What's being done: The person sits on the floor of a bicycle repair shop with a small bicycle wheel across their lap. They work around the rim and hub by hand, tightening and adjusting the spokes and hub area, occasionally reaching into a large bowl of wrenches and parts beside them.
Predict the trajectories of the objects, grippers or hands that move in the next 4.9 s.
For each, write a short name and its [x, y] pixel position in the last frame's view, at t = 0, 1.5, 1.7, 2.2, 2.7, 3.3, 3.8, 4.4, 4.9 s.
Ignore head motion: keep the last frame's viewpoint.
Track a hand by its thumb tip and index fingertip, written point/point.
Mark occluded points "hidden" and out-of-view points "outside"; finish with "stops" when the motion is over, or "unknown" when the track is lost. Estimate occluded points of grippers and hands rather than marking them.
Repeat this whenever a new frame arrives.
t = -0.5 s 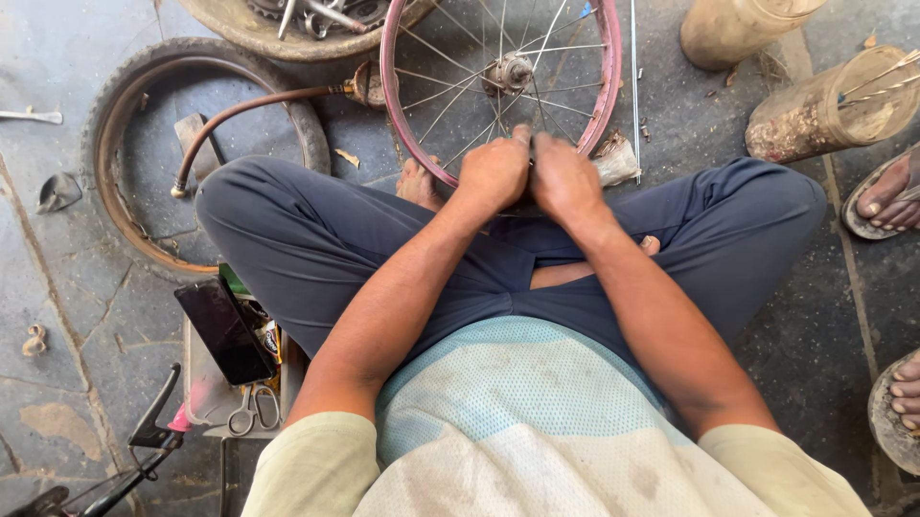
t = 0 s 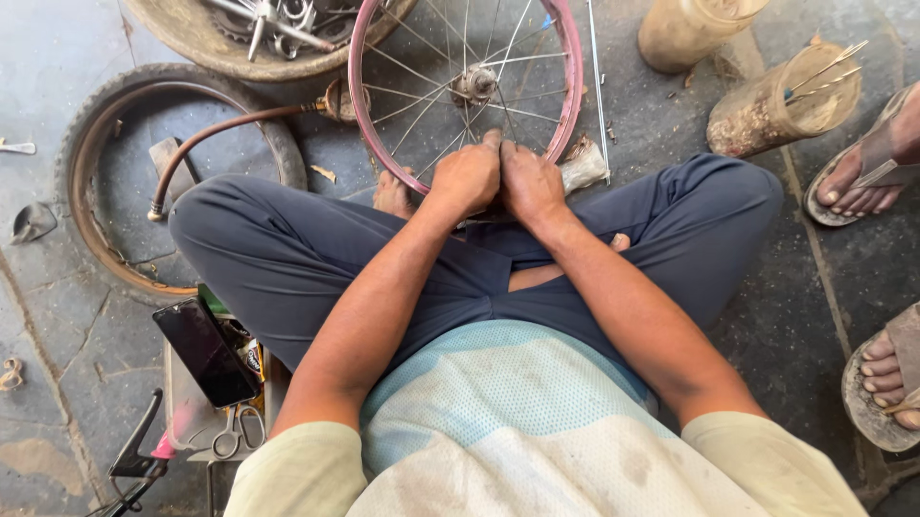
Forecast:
small metal spoke wrench: hidden hidden hidden [496, 180] [494, 183] [477, 189] [523, 158] [515, 169] [516, 164]
left hand: [488, 161]/[489, 136] [488, 161]/[484, 149] [488, 160]/[485, 142] [471, 117]/[475, 88] [482, 129]/[458, 59] [467, 127]/[456, 52] [470, 122]/[455, 53] [469, 120]/[459, 56] [476, 126]/[457, 54]
right hand: [508, 169]/[509, 157] [496, 181]/[501, 166] [492, 185]/[496, 179] [508, 175]/[514, 171] [501, 180]/[509, 173] [483, 191]/[491, 179] [538, 152]/[519, 139] [517, 181]/[506, 153] [512, 172]/[511, 156]

